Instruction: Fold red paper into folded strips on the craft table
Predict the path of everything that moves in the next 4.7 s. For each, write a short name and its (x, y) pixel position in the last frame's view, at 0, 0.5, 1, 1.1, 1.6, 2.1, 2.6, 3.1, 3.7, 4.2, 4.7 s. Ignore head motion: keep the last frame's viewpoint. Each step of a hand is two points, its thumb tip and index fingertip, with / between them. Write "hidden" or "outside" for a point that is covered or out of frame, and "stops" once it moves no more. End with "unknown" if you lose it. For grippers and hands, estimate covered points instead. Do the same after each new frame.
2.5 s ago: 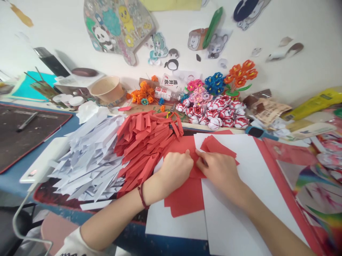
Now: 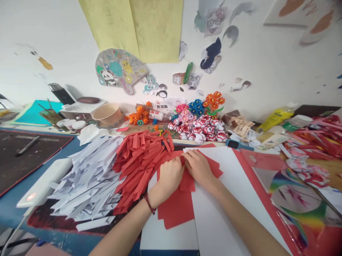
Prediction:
small red paper piece: (186, 178) (183, 176) (181, 175) (181, 174) (180, 176) (179, 173) (179, 173) (180, 175) (180, 153) (183, 174) (184, 174)
left hand: (181, 166)/(178, 165) (182, 162)/(181, 165) (180, 160)/(181, 164) (180, 160)/(180, 163) (179, 159)/(180, 163) (178, 158)/(180, 162) (178, 157)/(179, 161) (181, 159)/(182, 162) (173, 152)/(172, 156) (178, 164)/(177, 168) (179, 164)/(180, 166)
right hand: (188, 160)/(181, 158) (185, 158)/(186, 161) (185, 159)/(187, 163) (184, 159)/(186, 165) (185, 162)/(186, 166) (185, 163)/(186, 168) (187, 162)/(190, 170) (186, 160)/(189, 166) (186, 162)/(187, 160) (187, 165)/(190, 170) (189, 163)/(190, 166)

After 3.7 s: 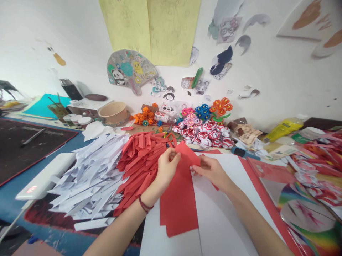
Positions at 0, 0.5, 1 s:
small red paper piece: (187, 156) (188, 177) (189, 177)
left hand: (180, 154)/(178, 159) (184, 167)/(182, 171) (185, 167)/(184, 169)
right hand: (192, 165)/(193, 163) (193, 168)/(195, 174) (194, 167)/(195, 170)

